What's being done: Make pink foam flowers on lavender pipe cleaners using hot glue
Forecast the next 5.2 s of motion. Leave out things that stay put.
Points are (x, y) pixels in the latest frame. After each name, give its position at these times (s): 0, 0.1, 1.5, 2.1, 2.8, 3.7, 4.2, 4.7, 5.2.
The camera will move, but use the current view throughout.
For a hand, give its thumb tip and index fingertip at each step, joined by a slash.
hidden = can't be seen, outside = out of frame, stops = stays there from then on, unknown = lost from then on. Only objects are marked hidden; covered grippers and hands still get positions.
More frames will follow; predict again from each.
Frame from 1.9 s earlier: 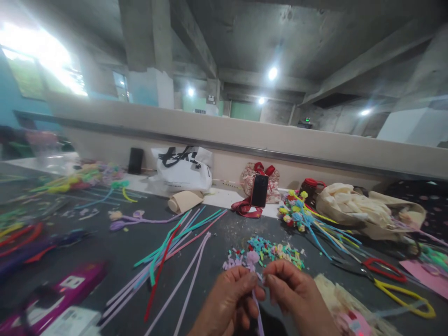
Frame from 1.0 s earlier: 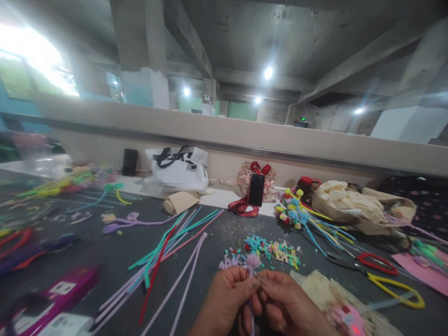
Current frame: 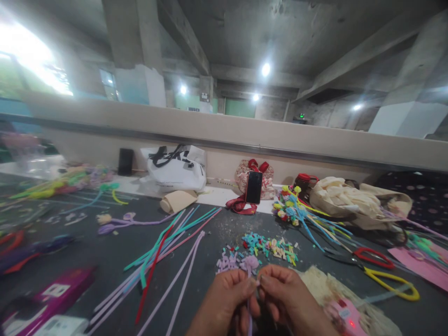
lavender pipe cleaner with pink flower: (249, 279) (249, 277) (262, 298) (262, 298) (261, 295) (268, 292) (272, 291) (268, 288) (232, 269)
left hand: (257, 276)/(254, 305) (255, 274)/(253, 304) (261, 314)/(260, 320) (261, 314)/(262, 321) (264, 309)/(260, 316) unknown
right hand: (259, 275)/(260, 293) (259, 276)/(259, 285) (273, 295)/(274, 305) (272, 295)/(273, 304) (271, 289)/(271, 298) (283, 279)/(275, 265) (275, 312)/(265, 275) (280, 299)/(268, 272) (270, 284)/(268, 289)

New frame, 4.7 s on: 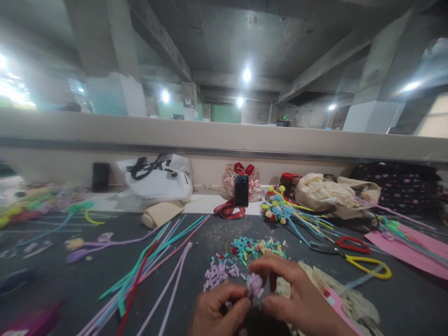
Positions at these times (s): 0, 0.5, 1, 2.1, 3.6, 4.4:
lavender pipe cleaner with pink flower: (253, 292) (217, 279) (212, 282) (231, 278) (228, 281) (238, 286)
left hand: (246, 299)/(247, 310) (222, 267)/(221, 285) (217, 264)/(216, 282) (235, 274)/(238, 293) (234, 277)/(231, 295) (245, 287)/(238, 305)
right hand: (264, 301)/(252, 276) (257, 287)/(255, 293) (233, 303)/(227, 310) (245, 275)/(247, 277) (258, 265)/(252, 273) (244, 289)/(248, 300)

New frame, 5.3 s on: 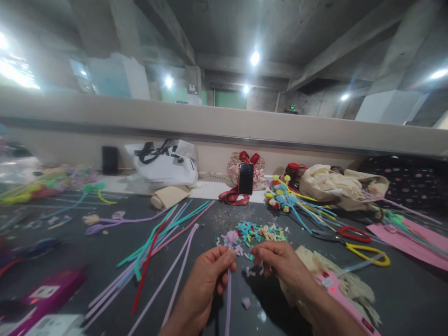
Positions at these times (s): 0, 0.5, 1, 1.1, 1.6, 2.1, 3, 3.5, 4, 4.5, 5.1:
lavender pipe cleaner with pink flower: (230, 257) (231, 257) (231, 256) (230, 256) (233, 258) (239, 263) (228, 258) (229, 254) stops
left hand: (235, 249)/(233, 269) (235, 250)/(234, 269) (235, 249)/(241, 254) (236, 250)/(242, 256) (239, 254)/(238, 269) (243, 264)/(244, 278) (233, 260)/(231, 277) (232, 249)/(234, 264) (234, 249)/(237, 263) (233, 248)/(235, 259) (233, 248)/(234, 260)
right hand: (256, 253)/(255, 265) (257, 253)/(247, 250) (257, 250)/(250, 257) (256, 251)/(248, 260) (285, 225)/(276, 228) (244, 294)/(231, 270) (262, 252)/(263, 260) (240, 274)/(235, 272) (242, 275)/(239, 278) (255, 264)/(257, 267) (264, 249)/(264, 257)

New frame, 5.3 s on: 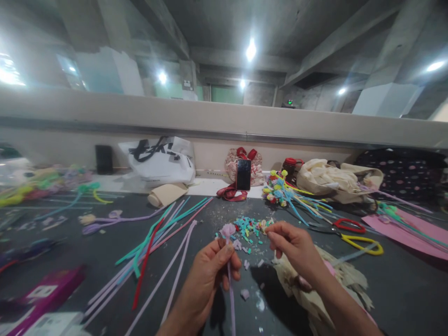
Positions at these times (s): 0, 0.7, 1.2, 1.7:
lavender pipe cleaner with pink flower: (228, 252) (246, 257) (329, 300) (324, 294)
pink hot glue gun: (330, 270) (329, 280) (340, 278) (382, 236)
left hand: (234, 244)/(234, 256) (259, 260)/(255, 274) (327, 306)/(329, 322) (328, 302)/(321, 314)
right hand: (271, 235)/(268, 237) (352, 305)/(351, 304) (357, 292)/(356, 297) (388, 254)/(383, 253)

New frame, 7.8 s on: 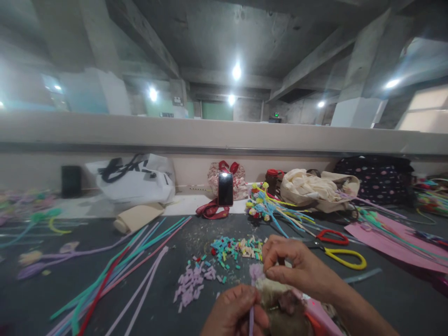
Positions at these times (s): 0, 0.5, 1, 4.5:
lavender pipe cleaner with pink flower: (254, 285) (256, 285) (257, 287) (239, 274)
right hand: (267, 272)/(273, 280) (265, 279)/(269, 286) (263, 279)/(264, 284) (242, 319)/(241, 308)

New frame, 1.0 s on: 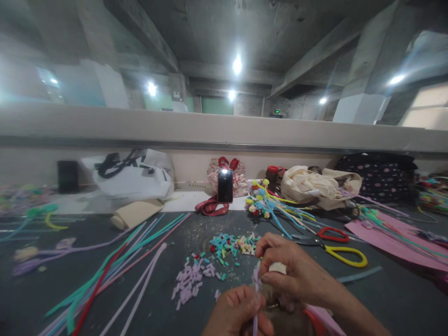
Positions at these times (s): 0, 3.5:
lavender pipe cleaner with pink flower: (257, 286) (238, 273)
left hand: (263, 292)/(264, 309) (245, 282)/(236, 304)
right hand: (264, 278)/(264, 283) (241, 319)/(240, 307)

